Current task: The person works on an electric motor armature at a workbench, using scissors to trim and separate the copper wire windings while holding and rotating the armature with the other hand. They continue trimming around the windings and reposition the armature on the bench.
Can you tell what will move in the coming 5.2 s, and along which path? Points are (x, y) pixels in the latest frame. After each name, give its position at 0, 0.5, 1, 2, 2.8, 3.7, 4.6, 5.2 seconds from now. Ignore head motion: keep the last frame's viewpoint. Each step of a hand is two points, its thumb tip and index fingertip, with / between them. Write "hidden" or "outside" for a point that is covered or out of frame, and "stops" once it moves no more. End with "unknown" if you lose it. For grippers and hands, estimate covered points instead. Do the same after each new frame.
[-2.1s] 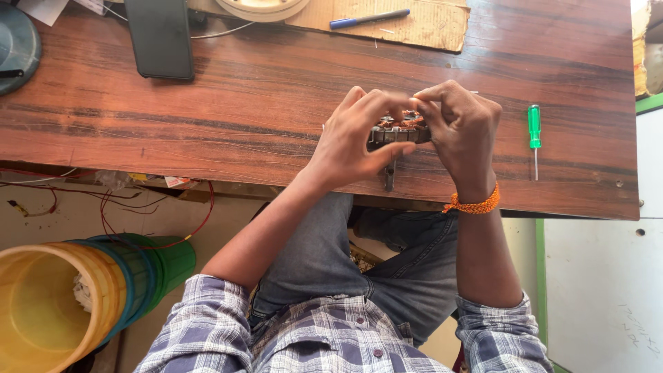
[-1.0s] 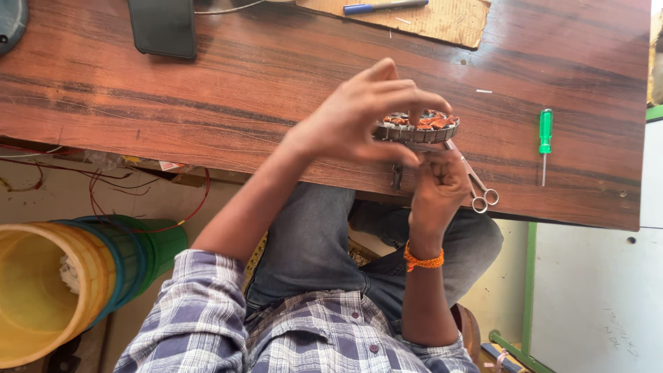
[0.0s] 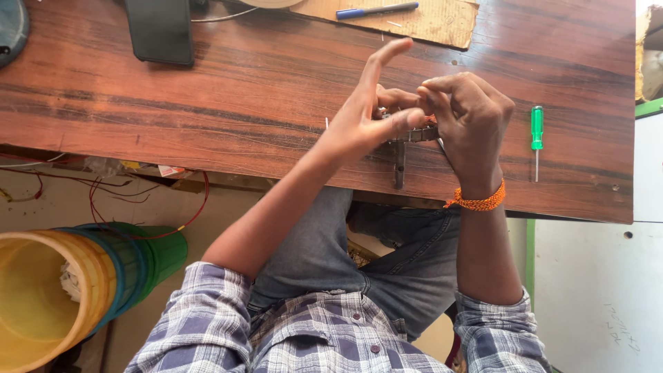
motor armature with copper windings: (408, 128) (410, 125) (419, 128) (410, 129) (417, 130) (390, 120) (414, 123) (411, 128)
left hand: (418, 122)/(404, 42) (402, 120)/(421, 50) (425, 147)/(428, 118) (429, 119)/(407, 31) (415, 158)/(432, 98) (380, 139)/(387, 110) (409, 137)/(411, 116) (419, 139)/(419, 116)
right hand: (426, 87)/(430, 85) (415, 142)/(425, 145) (439, 144)/(443, 148) (430, 95)/(434, 89) (416, 148)/(421, 150) (395, 143)/(399, 134) (432, 150)/(437, 151) (437, 107)/(442, 112)

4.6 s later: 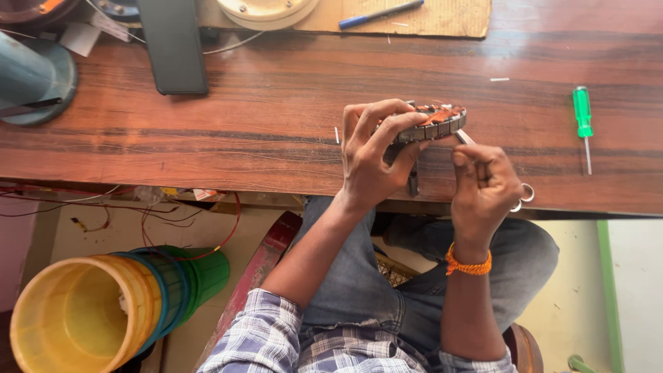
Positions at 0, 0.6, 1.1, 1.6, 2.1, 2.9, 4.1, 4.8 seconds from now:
motor armature with copper windings: (427, 123) (425, 128) (426, 123) (430, 118) (439, 119) (423, 120) (440, 118) (419, 117)
left hand: (425, 139)/(421, 116) (437, 140)/(431, 115) (439, 117)/(417, 11) (430, 110)/(449, 74) (447, 135)/(439, 112) (433, 109)/(423, 7) (445, 133)/(448, 109) (435, 131)/(430, 77)
right hand: (456, 150)/(462, 151) (452, 103)/(459, 107) (439, 83)/(457, 81) (420, 146)/(427, 156) (492, 121)/(501, 122) (434, 100)/(448, 98) (481, 130)/(483, 127) (444, 78)/(453, 75)

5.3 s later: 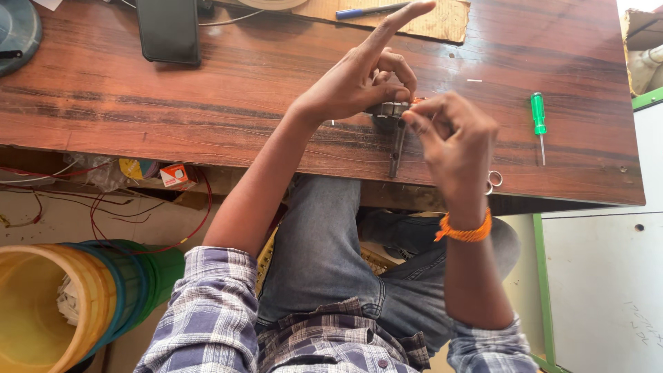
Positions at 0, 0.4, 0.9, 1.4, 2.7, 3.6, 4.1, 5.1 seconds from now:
motor armature with copper windings: (396, 108) (412, 110) (416, 112) (408, 111) (410, 113) stops
left hand: (412, 98)/(419, 3) (413, 144)/(441, 76) (426, 124)/(423, 101) (422, 89)/(405, 12) (424, 125)/(418, 102) (408, 102)/(422, 24) (412, 131)/(441, 57) (421, 127)/(415, 102)
right hand: (408, 114)/(419, 113) (408, 144)/(412, 150) (455, 91)/(462, 99) (429, 69)/(427, 68) (439, 90)/(445, 91) (421, 122)/(427, 124) (414, 150)/(413, 150) (426, 66)/(434, 65)

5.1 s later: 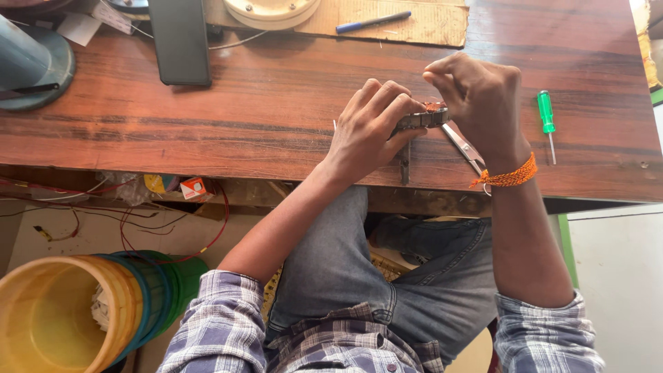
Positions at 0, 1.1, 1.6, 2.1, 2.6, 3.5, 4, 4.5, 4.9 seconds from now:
left hand: (425, 133)/(417, 108) (422, 134)/(422, 107) (423, 130)/(417, 110) (421, 103)/(407, 20) (414, 114)/(431, 55) (433, 132)/(426, 108) (413, 112)/(401, 25) (431, 135)/(435, 97) (422, 132)/(421, 110)
right hand: (426, 73)/(434, 72) (440, 137)/(444, 145) (448, 87)/(455, 87) (421, 83)/(427, 81) (407, 144)/(413, 147) (445, 71)/(447, 75) (421, 108)/(426, 106) (436, 141)/(444, 147) (458, 107)/(462, 108)

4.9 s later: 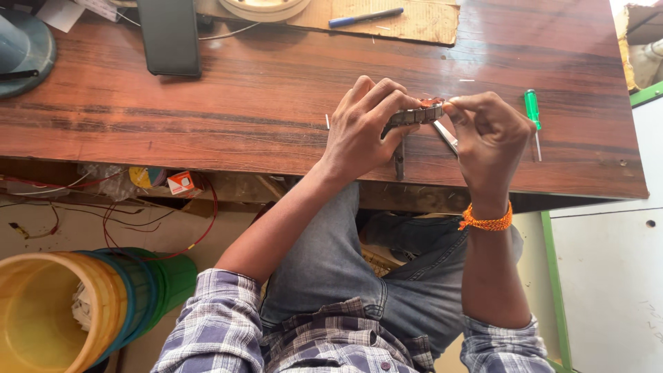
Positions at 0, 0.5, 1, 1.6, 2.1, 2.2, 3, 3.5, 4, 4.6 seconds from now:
motor armature with copper windings: (410, 114) (408, 116) (405, 117) (416, 117) (409, 115) (411, 117) (412, 115) (400, 120) (388, 119) (397, 111)
left hand: (414, 129)/(413, 107) (424, 106)/(395, 23) (403, 111)/(401, 27) (425, 130)/(422, 112) (431, 129)/(416, 76) (424, 95)/(404, 30) (417, 148)/(429, 94) (394, 138)/(403, 109) (372, 160)/(377, 108) (326, 139)/(326, 134)
right hand: (448, 105)/(453, 105) (424, 81)/(422, 79) (402, 136)/(407, 137) (455, 114)/(462, 122) (433, 87)/(436, 85) (433, 80)/(436, 77) (416, 150)/(419, 148) (418, 148)/(422, 157) (391, 157)/(391, 161) (410, 179)/(401, 173)

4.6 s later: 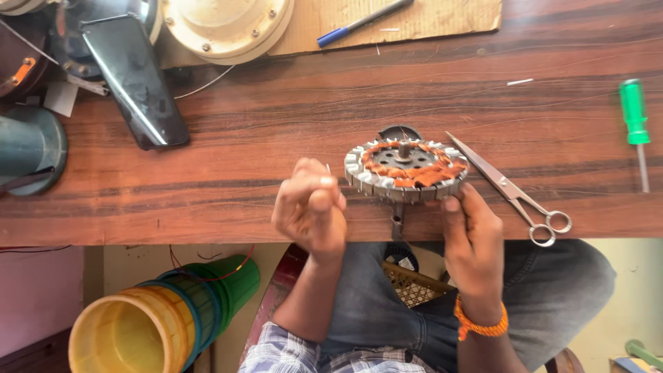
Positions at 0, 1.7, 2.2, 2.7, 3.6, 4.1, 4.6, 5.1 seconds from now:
motor armature with copper windings: (405, 169) (405, 169) (405, 169) (405, 169) (405, 169) (428, 149) (439, 141) (441, 144)
left hand: (323, 196)/(328, 181) outside outside outside (416, 262)/(418, 214) (439, 170)/(437, 141) (448, 162)/(441, 135) (455, 164)/(444, 133)
right hand: (449, 199)/(438, 189) (425, 179)/(425, 183) (428, 170)/(428, 169) (431, 167)/(433, 162) (426, 178)/(428, 173) (531, 175)/(516, 181) (537, 140)/(500, 125) (487, 92)/(460, 74)

